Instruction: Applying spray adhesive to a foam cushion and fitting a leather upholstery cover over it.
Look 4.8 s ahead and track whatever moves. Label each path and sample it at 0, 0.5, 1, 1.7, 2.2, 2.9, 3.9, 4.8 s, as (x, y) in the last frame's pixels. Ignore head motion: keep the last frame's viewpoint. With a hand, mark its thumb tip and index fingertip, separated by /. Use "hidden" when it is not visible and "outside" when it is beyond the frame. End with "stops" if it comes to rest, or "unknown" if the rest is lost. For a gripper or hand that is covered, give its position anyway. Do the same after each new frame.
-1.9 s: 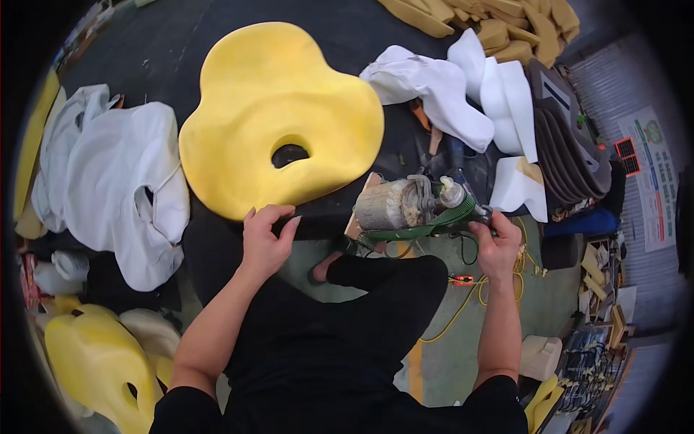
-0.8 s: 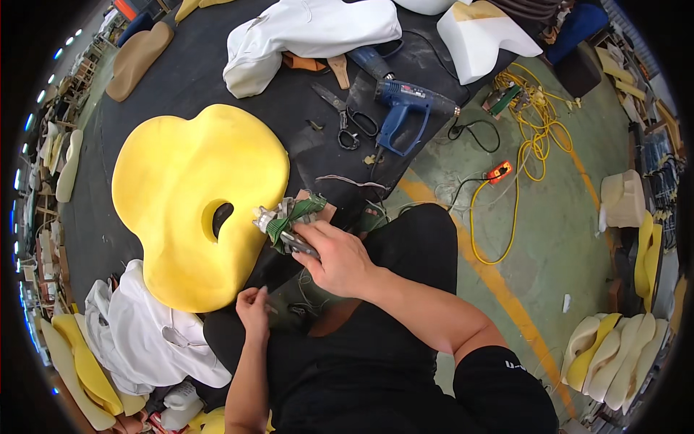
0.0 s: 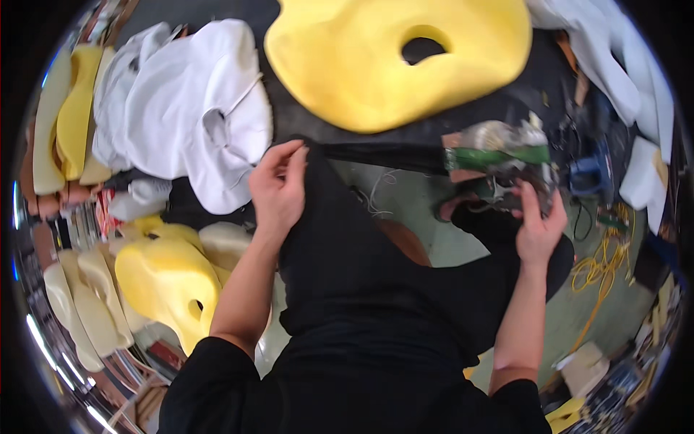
spray gun with green strap: (503, 161) (512, 169) (534, 163) (527, 161) (489, 158) (500, 164) (506, 163) (509, 165)
small dark scraper blade: hidden (245, 234) (245, 234) (248, 231) (201, 196) (569, 146) (556, 137) (568, 154)
left hand: (302, 153)/(300, 144) (327, 255)/(328, 258) (308, 273)/(298, 274) (280, 232)/(273, 229) (274, 191)/(265, 172) (520, 124)/(518, 127) (504, 109)/(492, 104) (510, 118)/(506, 115)
right hand: (527, 186)/(529, 173) (569, 181)/(566, 169) (583, 170)/(581, 163) (576, 173)/(574, 166) (522, 178)/(520, 173) (510, 203)/(520, 182) stops

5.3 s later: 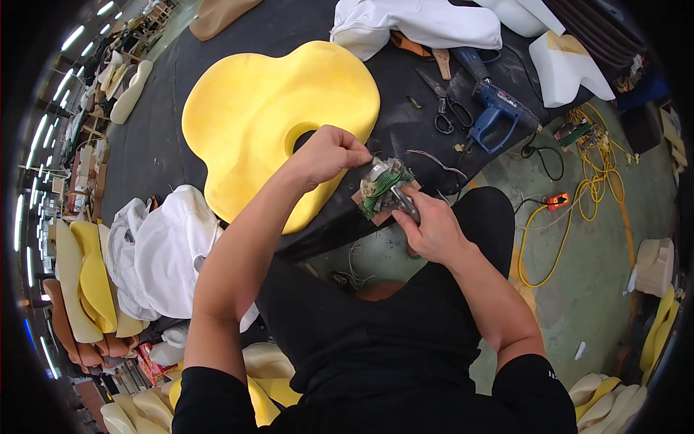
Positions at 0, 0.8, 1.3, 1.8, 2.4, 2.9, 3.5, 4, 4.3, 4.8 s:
left hand: (368, 154)/(367, 162) (371, 165)/(370, 163) (373, 161)/(366, 167) (372, 165)/(369, 165) (368, 164)/(364, 170) (354, 150)/(355, 147) (373, 164)/(370, 168) (367, 168)/(367, 168) (362, 170)/(362, 163) (367, 167)/(372, 154)

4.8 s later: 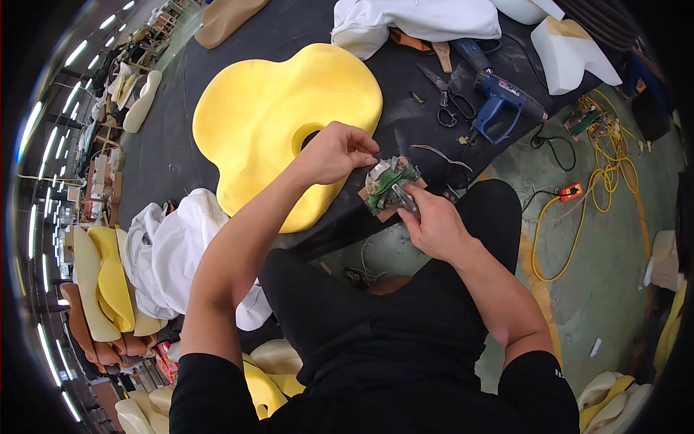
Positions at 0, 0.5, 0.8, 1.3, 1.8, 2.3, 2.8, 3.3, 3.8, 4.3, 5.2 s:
spray gun with green strap: (393, 186) (394, 186) (392, 186) (390, 190) (422, 200) (433, 203) (427, 200) (404, 195) (401, 193) (396, 173) (415, 134)
yellow foam seat cushion: (285, 128) (285, 128) (285, 128) (285, 128) (285, 128) (285, 128) (285, 128) (285, 128) (285, 128) (285, 128) (283, 145)
small dark scraper blade: (375, 157) (370, 162) (368, 164) (364, 168) (384, 192) (393, 187) (391, 182) (333, 215) (356, 271) (356, 271) hidden
left hand: (369, 163)/(373, 151) (376, 166)/(373, 146) (368, 153)/(361, 137) (362, 163)/(357, 153) (389, 191)/(387, 182) (399, 194)/(398, 187) (406, 198)/(399, 185) (340, 203)/(344, 202) (367, 245)/(365, 241) (311, 224)/(311, 225) (282, 220)/(250, 223)
right hand: (407, 211)/(406, 191) (408, 213)/(408, 193) (407, 206)/(406, 186) (418, 215)/(416, 192) (442, 227)/(442, 208) (445, 224)/(445, 209) (441, 223)/(439, 205) (436, 218)/(438, 198) (430, 210)/(430, 189) (415, 157)/(416, 148) (419, 126)/(420, 117)

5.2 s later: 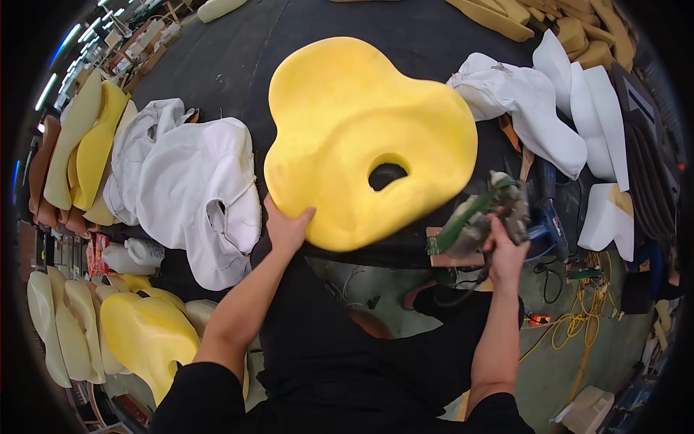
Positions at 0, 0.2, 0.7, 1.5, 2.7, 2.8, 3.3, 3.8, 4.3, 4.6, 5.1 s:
spray gun with green strap: (485, 221) (536, 224) (499, 224) (432, 267) stops
yellow foam seat cushion: (367, 145) (383, 168) (398, 184) (403, 195) stops
left hand: (310, 209)/(274, 191) (307, 235)/(276, 204) (329, 184)/(307, 152) (323, 240)/(284, 202) (332, 210)/(299, 182) (332, 211)/(299, 183) unknown
right hand: (494, 219)/(497, 210) (552, 233)/(558, 215) (508, 239)/(523, 207) (438, 284)/(444, 265) (429, 275)/(438, 262) (431, 274)/(441, 262) (433, 274)/(442, 264) (435, 275)/(443, 266) (435, 278)/(441, 270) (434, 279)/(443, 266) (436, 278)/(442, 276)

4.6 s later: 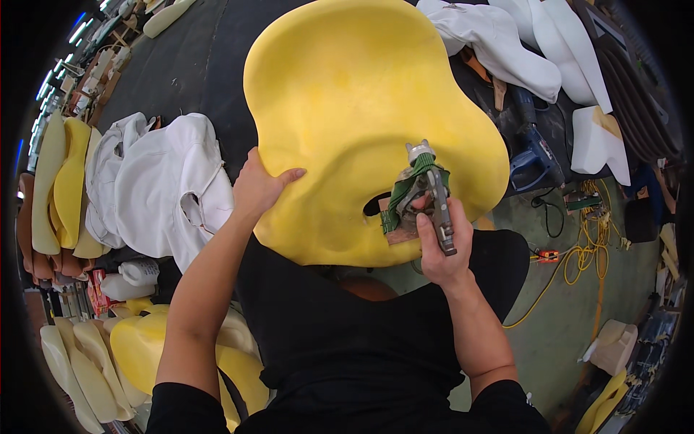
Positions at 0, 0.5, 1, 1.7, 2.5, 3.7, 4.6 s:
spray gun with green strap: (418, 196) (418, 198) (421, 198) (418, 199) (414, 215) (424, 191) (414, 194)
right hand: (421, 216)/(427, 201) (423, 215)/(429, 212) (423, 216)/(429, 207) (420, 220)/(427, 209) (430, 257)/(437, 236) (429, 213)/(437, 201) (419, 214)/(430, 203)

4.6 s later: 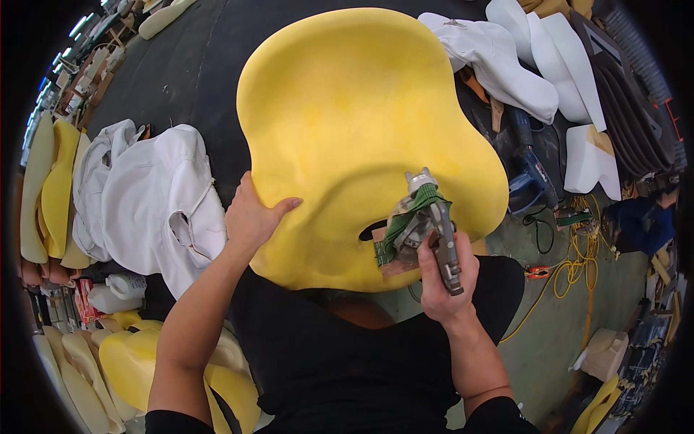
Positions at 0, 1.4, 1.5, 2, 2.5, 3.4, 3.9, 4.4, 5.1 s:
spray gun with green strap: (416, 228) (399, 231) (405, 238) (415, 278) (408, 252) (400, 223) (401, 233) (407, 233) (388, 237)
right hand: (422, 248)/(432, 237) (411, 261)/(418, 241) (420, 275)/(426, 254) (441, 331)/(441, 309) (435, 290)/(438, 263) (405, 248)/(416, 235) (409, 255)/(419, 246) (411, 256)/(420, 245) (394, 262)/(403, 249)

